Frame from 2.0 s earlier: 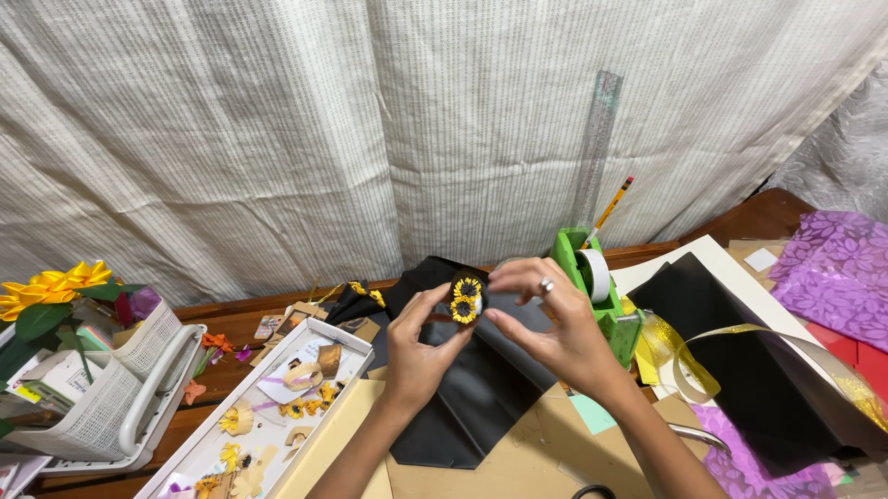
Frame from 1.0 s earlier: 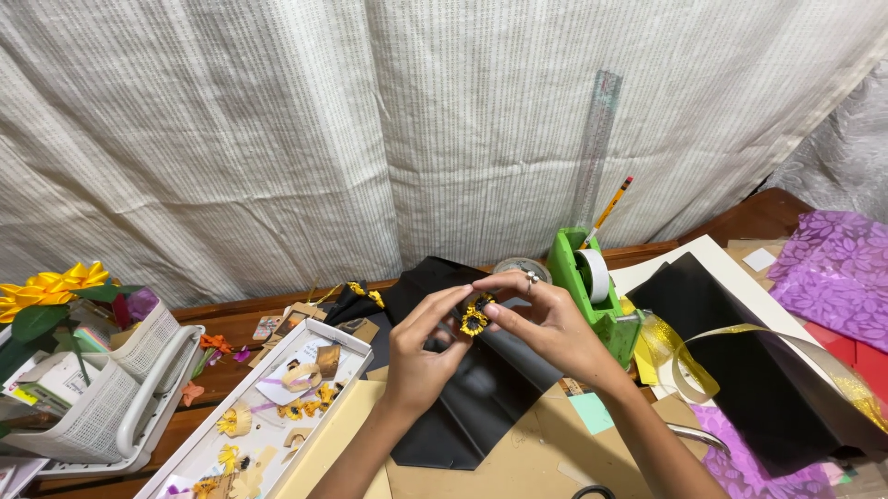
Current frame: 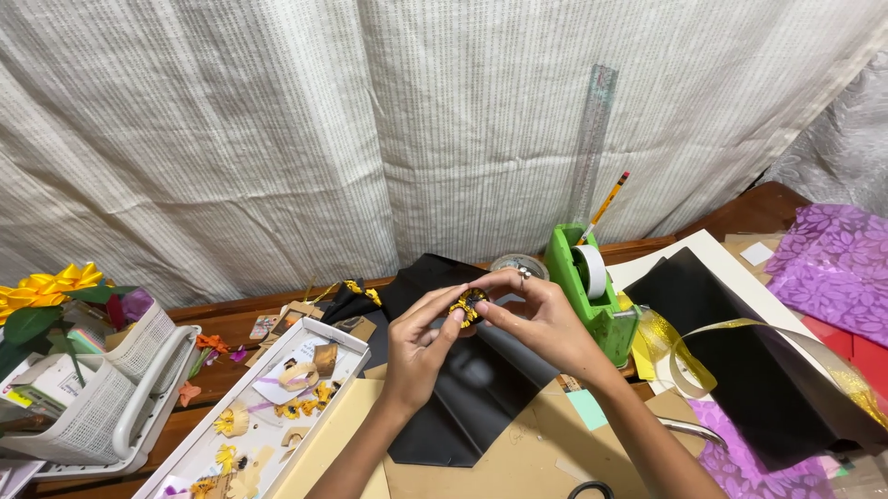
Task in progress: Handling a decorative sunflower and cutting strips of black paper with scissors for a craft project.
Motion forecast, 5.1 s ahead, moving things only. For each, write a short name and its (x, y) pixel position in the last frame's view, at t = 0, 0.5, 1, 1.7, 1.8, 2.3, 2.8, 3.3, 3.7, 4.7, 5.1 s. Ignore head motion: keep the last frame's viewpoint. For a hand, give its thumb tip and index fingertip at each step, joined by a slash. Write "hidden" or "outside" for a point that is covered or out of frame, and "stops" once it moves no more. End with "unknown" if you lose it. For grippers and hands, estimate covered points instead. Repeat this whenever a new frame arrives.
mini sunflower bouquet in black cone: (468, 308) (465, 301) (455, 293) (460, 289) (461, 290) (454, 284) (442, 280) (447, 282) (433, 276) (404, 320) (385, 327)
glossy black wrapping sheet: (469, 377) (469, 377) (469, 377) (469, 377) (469, 377) (469, 377) (469, 377) (469, 377) (469, 377) (465, 363) (490, 385)
left hand: (461, 310)/(467, 285) (451, 302)/(466, 286) (441, 293)/(457, 287) (450, 295)/(456, 281) (453, 296)/(457, 281) (447, 295)/(446, 276) (435, 287)/(436, 271) (436, 291)/(438, 272) (423, 286)/(428, 269) (419, 342)/(398, 308) (400, 350)/(386, 323)
right hand: (476, 310)/(469, 286) (482, 301)/(471, 285) (502, 277)/(496, 290) (464, 319)/(466, 299) (465, 320)/(467, 303) (493, 295)/(488, 291) (555, 280)/(551, 284) (468, 347)/(457, 315) (482, 321)/(478, 322) (530, 333)/(531, 308) (559, 353)/(551, 330)

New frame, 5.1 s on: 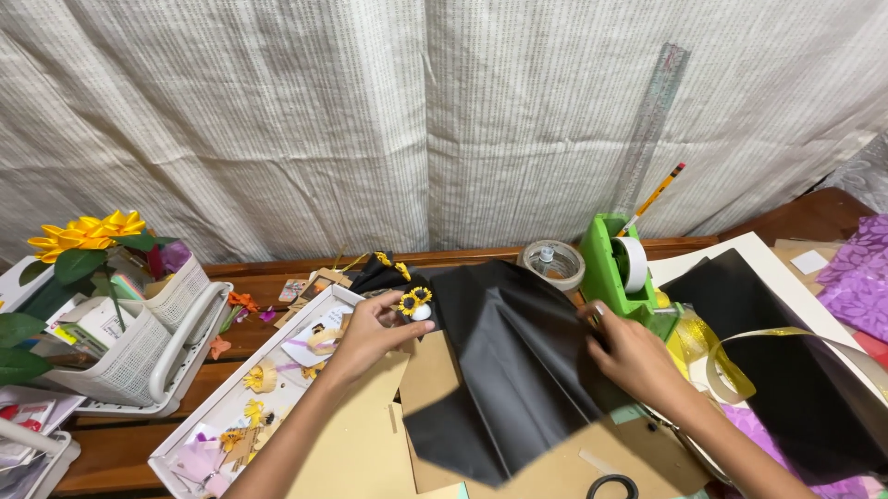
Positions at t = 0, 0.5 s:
mini sunflower bouquet in black cone: (416, 302) (430, 316)
glossy black wrapping sheet: (516, 370) (547, 410)
left hand: (431, 326)/(417, 298) (437, 329)/(437, 303)
right hand: (590, 345)/(583, 321) (629, 415)/(653, 414)

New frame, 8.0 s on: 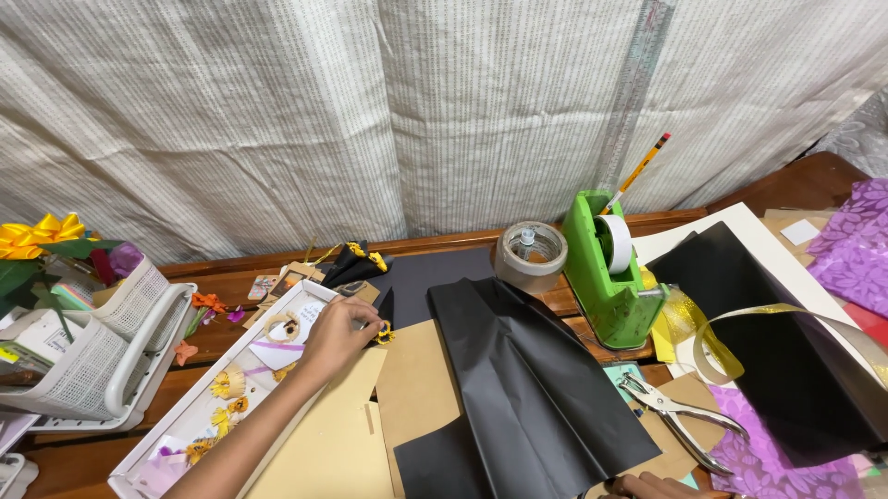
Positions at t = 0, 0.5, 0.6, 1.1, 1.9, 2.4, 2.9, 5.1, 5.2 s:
glossy black wrapping sheet: (520, 395) (520, 395) (520, 395) (520, 395) (520, 395) (520, 395) (520, 395) (540, 389) (540, 389)
small single sunflower head: hidden hidden hidden (463, 335) (562, 317) (555, 322) (540, 343) hidden hidden
black-handled scissors: hidden hidden hidden (619, 487) (619, 487) (619, 487) hidden hidden (676, 494)
left hand: (378, 327)/(380, 326) (376, 328)/(379, 329) (378, 328)/(379, 327) (461, 330)/(457, 337) (543, 325)/(554, 328) (530, 343)/(533, 324) (549, 369)/(545, 331) (471, 423)/(523, 402) (473, 440)/(512, 425)

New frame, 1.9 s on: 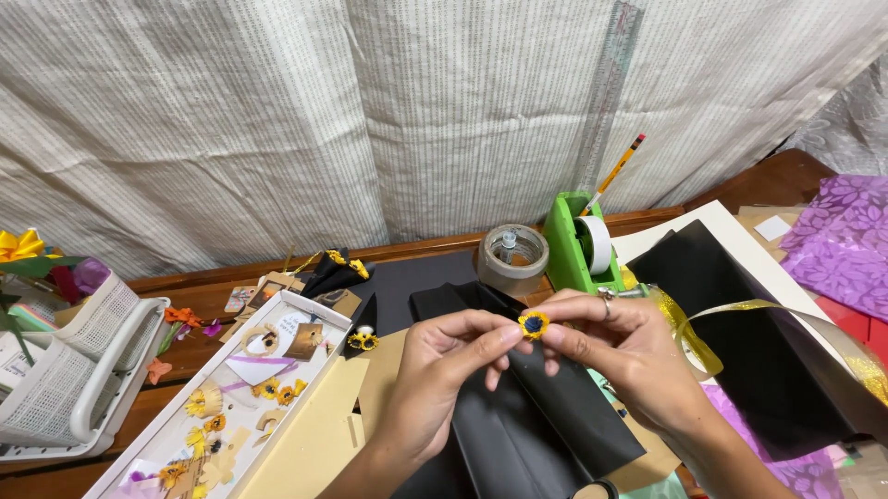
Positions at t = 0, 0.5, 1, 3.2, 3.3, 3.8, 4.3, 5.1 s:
glossy black wrapping sheet: (524, 413) (524, 413) (524, 413) (517, 394) (518, 394) (519, 401) (512, 422) (480, 439)
small single sunflower head: (533, 323) (527, 328) (511, 350) hidden hidden hidden hidden hidden
black-handled scissors: (594, 489) (594, 489) hidden hidden (656, 491) (602, 373) (567, 388) (548, 379)
left hand: (514, 332)/(525, 334) (500, 351)/(503, 331) (520, 377)/(515, 338) (453, 430)/(503, 406) (455, 447)/(493, 430) (469, 389)/(474, 369) (479, 357)/(476, 341) (459, 330)/(452, 307)
right hand: (545, 336)/(529, 322) (536, 339)/(517, 321) (524, 363)/(527, 332) outside/(641, 493) (689, 479)/(659, 485) (615, 396)/(605, 392) (589, 412)/(605, 416) (555, 389)/(546, 418)

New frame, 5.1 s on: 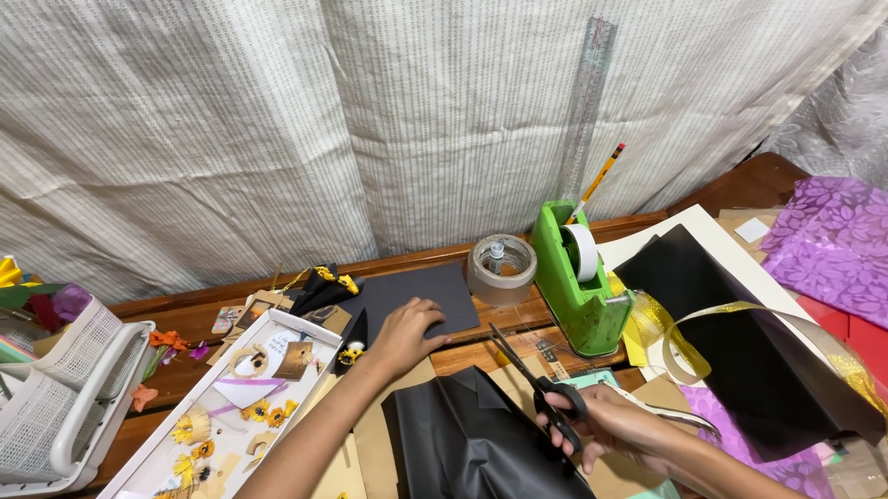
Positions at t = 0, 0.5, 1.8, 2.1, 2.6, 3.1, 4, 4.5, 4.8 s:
black-handled scissors: (538, 387) (502, 363) (511, 368) (528, 364) (508, 379) (504, 376) (491, 358) stops
left hand: (450, 341)/(443, 318) (429, 309)/(441, 313) (464, 318)/(464, 333) (471, 317)/(469, 327) stops
right hand: (546, 396)/(538, 426) (510, 363)/(500, 383) (521, 380)/(509, 395) (537, 375)/(526, 392) (508, 404)/(516, 421) (510, 393)/(503, 412) (484, 373)/(497, 391) stops

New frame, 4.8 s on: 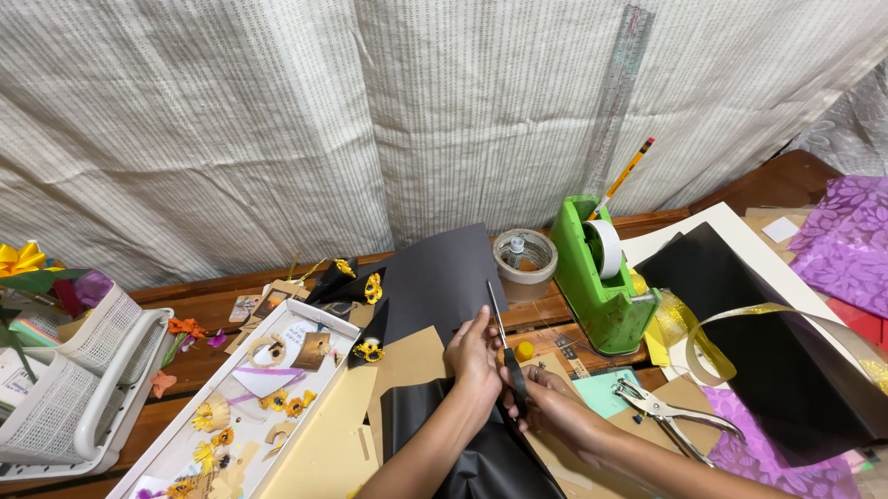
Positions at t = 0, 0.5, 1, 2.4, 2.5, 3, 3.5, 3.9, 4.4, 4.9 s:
black-handled scissors: (508, 352) (509, 345) (506, 339) (506, 306) (506, 305) (505, 297) (507, 288) (524, 283) (547, 289) (506, 301)
left hand: (489, 308)/(487, 315) (491, 307)/(491, 317) (492, 304)/(493, 319) (499, 304)/(503, 324) (500, 304)/(503, 324) (499, 305)/(503, 322) (502, 304)/(506, 323) (488, 301)/(500, 303) (509, 321)/(511, 306) (447, 311)/(462, 299)
right hand: (499, 366)/(513, 386) (501, 363)/(515, 378) (499, 355)/(512, 370) (498, 329)/(497, 341) (497, 329)/(496, 341) (496, 318)/(498, 331) (497, 313)/(500, 321) (516, 298)/(519, 313) (545, 321)/(546, 310) (534, 336)/(527, 305)

